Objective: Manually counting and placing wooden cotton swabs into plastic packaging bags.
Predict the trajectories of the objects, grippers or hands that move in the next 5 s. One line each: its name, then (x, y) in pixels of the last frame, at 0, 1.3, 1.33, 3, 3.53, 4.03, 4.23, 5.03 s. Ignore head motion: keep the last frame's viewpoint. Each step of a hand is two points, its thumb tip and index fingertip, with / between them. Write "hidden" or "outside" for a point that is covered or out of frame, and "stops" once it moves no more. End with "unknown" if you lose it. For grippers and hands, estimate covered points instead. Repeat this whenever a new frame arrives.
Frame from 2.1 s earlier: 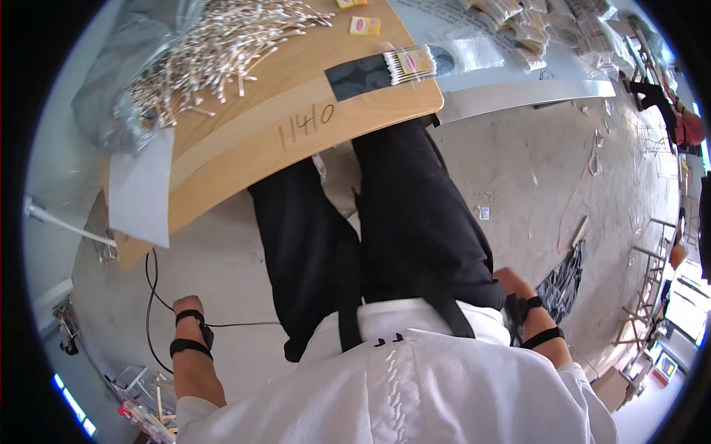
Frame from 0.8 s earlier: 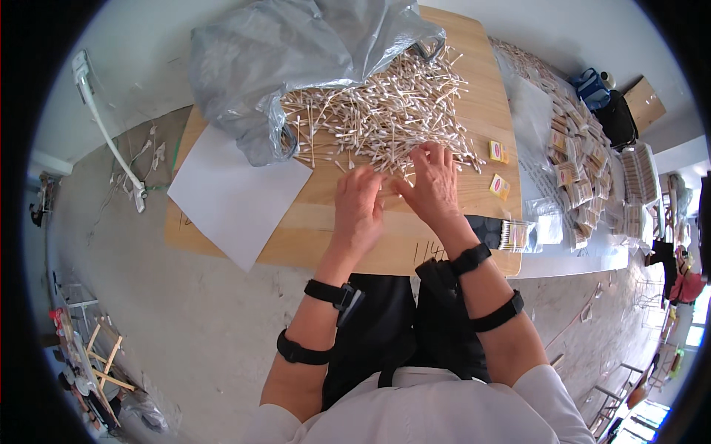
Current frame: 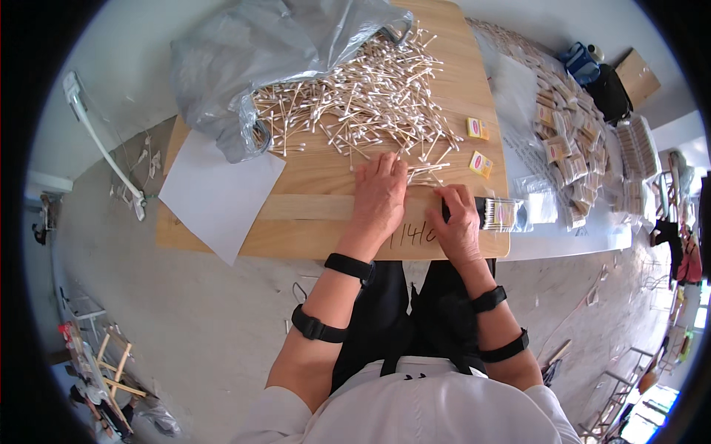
bunch of wooden cotton swabs: (422, 174) (407, 199) (405, 204) (415, 218) (409, 218) (401, 225) stops
left hand: (399, 190)/(404, 164) (391, 204)/(393, 162) (392, 208)/(396, 165) (396, 239)/(387, 208) (378, 227)/(370, 197) (380, 208)/(383, 201) (384, 195)/(391, 181) (357, 192)/(360, 170)
right hand: (434, 211)/(439, 193) (426, 207)/(431, 203) (423, 211)/(428, 205) (424, 223)/(429, 214) (419, 226)/(423, 217) (414, 226)/(421, 217) (417, 224)/(426, 213) (413, 191)/(419, 169)

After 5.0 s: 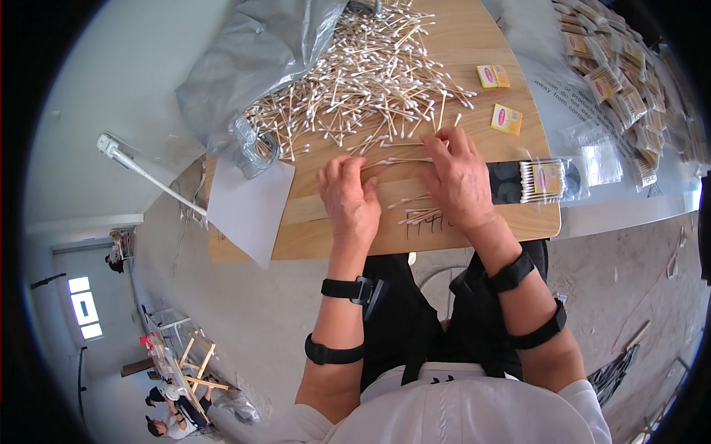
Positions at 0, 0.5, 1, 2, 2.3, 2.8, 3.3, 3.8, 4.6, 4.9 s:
bunch of wooden cotton swabs: (422, 213) (424, 213) (419, 213) (428, 208) (438, 203) (438, 200) (425, 177) (431, 177) (444, 182) (441, 179)
left hand: (372, 181)/(366, 158) (362, 176)/(357, 170) (367, 176)/(363, 171) (411, 193)/(408, 183) (448, 212)/(425, 170) (460, 215)/(426, 165) (393, 169)/(371, 145) (392, 156)/(391, 135) (451, 188)/(423, 146) (461, 214)/(428, 161)
right hand: (429, 169)/(428, 143) (441, 182)/(443, 178) (438, 200)/(441, 195) (451, 187)/(450, 180) (468, 173)/(469, 164) (447, 133)/(440, 122) (475, 155)/(468, 136) (468, 138)/(458, 126) (501, 148)/(476, 135) (499, 155)/(476, 141)

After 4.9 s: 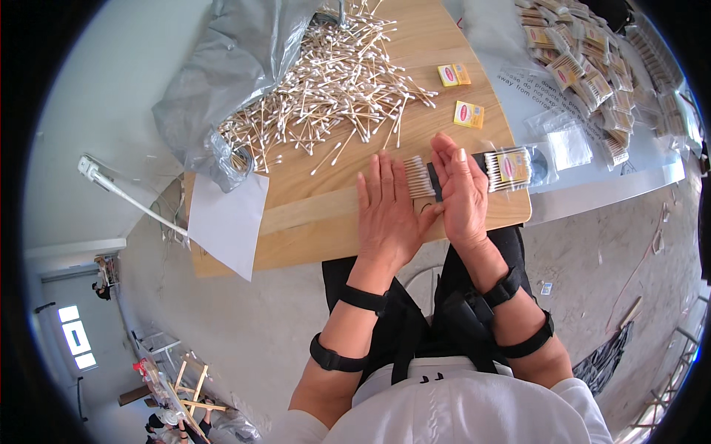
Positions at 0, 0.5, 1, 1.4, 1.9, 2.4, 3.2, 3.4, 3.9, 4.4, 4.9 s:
bunch of wooden cotton swabs: (409, 179) (406, 188) (413, 181) (412, 183) (413, 181) (404, 184) (414, 201) (414, 192) (460, 176) (484, 170) (494, 172)
left hand: (432, 211)/(396, 163) (366, 175)/(357, 152) (421, 196)/(397, 161) (429, 196)/(395, 159) (430, 195)/(394, 159) (379, 171)/(363, 147) (427, 224)/(401, 175) (430, 227)/(403, 178) (466, 219)/(447, 168) (488, 204)/(472, 157) (470, 158)/(449, 131)
right hand: (462, 150)/(440, 139) (446, 150)/(432, 135) (427, 163)/(424, 155) (422, 155)/(427, 154) (423, 152)/(428, 151) (430, 149)/(424, 136) (412, 228)/(414, 172) (421, 227)/(422, 170) (496, 190)/(506, 148) (498, 187)/(509, 146) (523, 142)/(513, 144)

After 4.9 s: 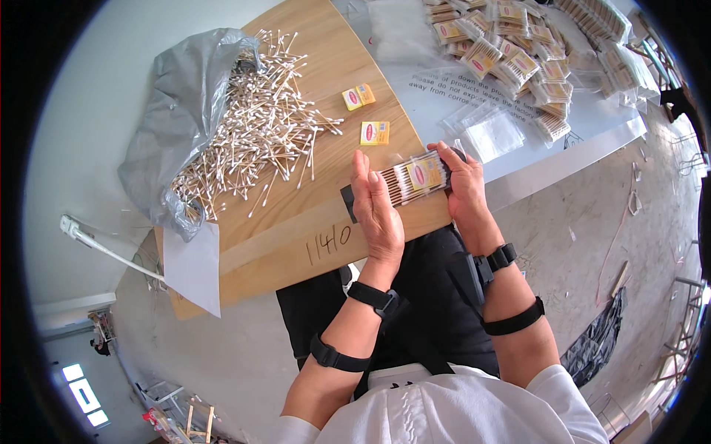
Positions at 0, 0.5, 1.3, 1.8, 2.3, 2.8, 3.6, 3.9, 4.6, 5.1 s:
bunch of wooden cotton swabs: (407, 182) (421, 176) stops
bunch of wooden cotton swabs: hidden hidden (320, 160) (320, 194) (327, 203) (321, 209) (316, 208) (323, 206) (318, 204) (316, 203)
left hand: (373, 175)/(358, 152) (366, 168)/(361, 148) (288, 222)/(280, 210) (341, 232)/(313, 196) (347, 234)/(317, 197) (295, 214)/(269, 195) (299, 209)/(296, 206) (333, 229)/(311, 198) (281, 206)/(276, 187) (332, 228)/(299, 194)
right hand: (440, 142)/(432, 147) (441, 144)/(434, 148) (327, 143)/(318, 144) (335, 194)/(333, 187) (338, 192)/(333, 188) (348, 187)/(343, 172) (339, 207)/(331, 200) (349, 193)/(340, 184) (333, 172)/(329, 159) (343, 207)/(336, 196)

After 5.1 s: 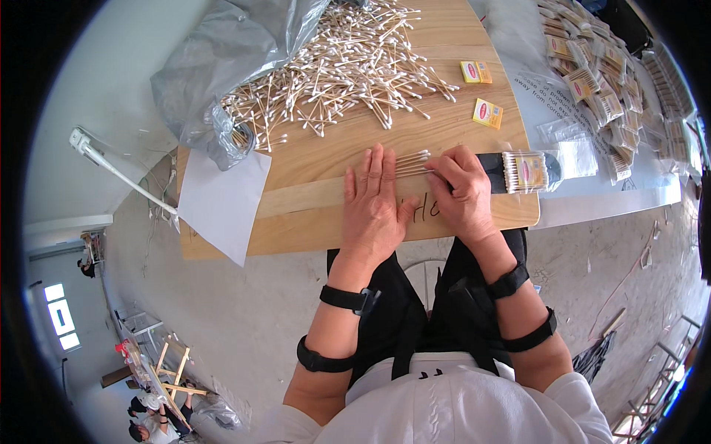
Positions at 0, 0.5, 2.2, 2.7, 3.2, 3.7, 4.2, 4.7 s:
bunch of wooden cotton swabs: (405, 164) (406, 166) (411, 167) (415, 171) (414, 171) (413, 172) (412, 174) (413, 179)
left hand: (412, 195)/(387, 149) (414, 198)/(389, 151) (418, 184)/(395, 144) (430, 196)/(398, 153) (429, 195)/(400, 152) unknown
right hand: (435, 177)/(432, 163) (428, 181)/(429, 167) (418, 147)/(425, 144) (416, 143)/(423, 140) (437, 112)/(446, 121) (443, 127)/(445, 129) (421, 143)/(422, 142) (430, 161)/(431, 159)

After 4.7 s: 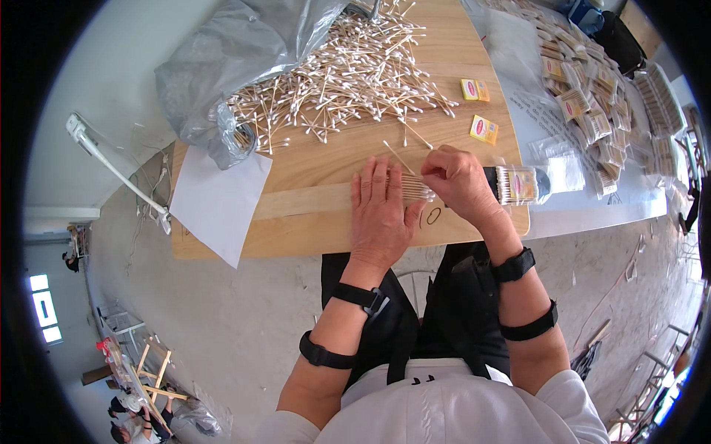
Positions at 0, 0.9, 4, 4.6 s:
left hand: (420, 201)/(396, 164) (387, 182)/(370, 153) unknown
right hand: (428, 172)/(429, 171) (441, 166)/(435, 149) (433, 192)/(433, 184) (428, 152)/(430, 144)

